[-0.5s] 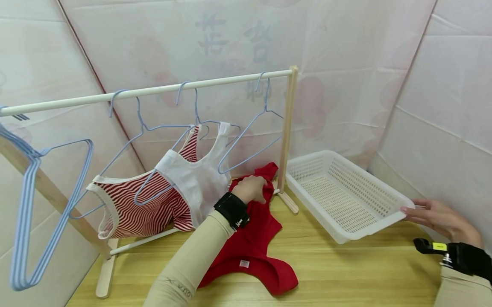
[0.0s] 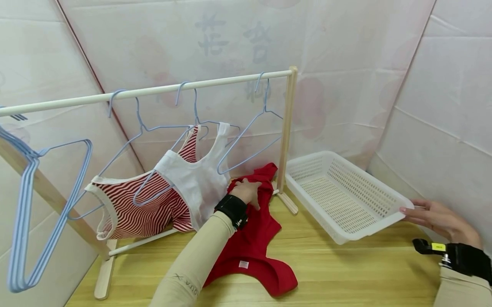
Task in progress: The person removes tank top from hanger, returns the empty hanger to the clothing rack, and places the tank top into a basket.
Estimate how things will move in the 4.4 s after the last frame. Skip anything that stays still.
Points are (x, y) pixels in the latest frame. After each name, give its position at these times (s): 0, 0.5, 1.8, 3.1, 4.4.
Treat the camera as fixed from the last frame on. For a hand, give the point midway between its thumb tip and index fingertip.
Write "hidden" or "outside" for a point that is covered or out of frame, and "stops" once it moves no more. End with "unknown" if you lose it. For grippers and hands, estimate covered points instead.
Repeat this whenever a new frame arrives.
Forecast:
red tank top: (251, 236) (252, 236) (251, 233) (264, 224) (284, 197)
left hand: (264, 198) (261, 204) (257, 191) (271, 179) (287, 154)

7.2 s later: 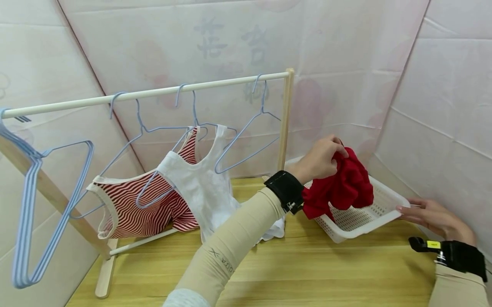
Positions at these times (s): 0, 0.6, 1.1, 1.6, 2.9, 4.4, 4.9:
red tank top: (344, 185) (335, 203) stops
light blue wire hanger: (191, 146) (191, 146) (191, 146) (191, 146) (191, 146) (191, 146) (191, 129)
left hand: (347, 158) (341, 167) (322, 174) (297, 179) (241, 182) (209, 148) (197, 130)

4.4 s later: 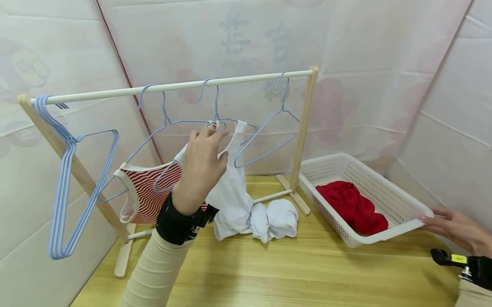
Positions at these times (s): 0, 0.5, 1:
left hand: (230, 143) (219, 125) unknown

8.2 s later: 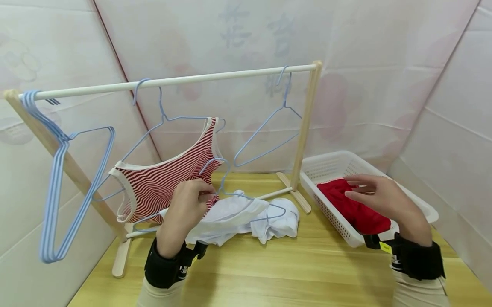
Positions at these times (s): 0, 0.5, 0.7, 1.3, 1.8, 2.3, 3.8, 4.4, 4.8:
light blue wire hanger: (219, 207) (222, 209) (223, 210) (226, 209) (224, 207) (215, 202) (213, 196) (214, 189) (211, 184)
left hand: (214, 196) (217, 198) (218, 199) (221, 199) (219, 198) (206, 193) (202, 187) (205, 181) (201, 176)
right hand: (351, 189) (310, 193) (299, 197) (266, 208) (271, 207) (280, 205) (281, 207) (268, 215) (267, 217)

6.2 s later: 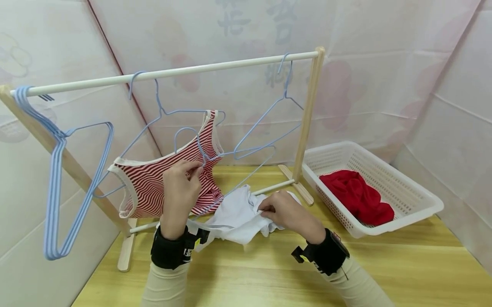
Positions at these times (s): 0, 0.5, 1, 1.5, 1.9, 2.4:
light blue wire hanger: (212, 175) (213, 168) (218, 156) (222, 145) (226, 137) hidden
left hand: (203, 166) (206, 158) (212, 145) (217, 132) (222, 123) unknown

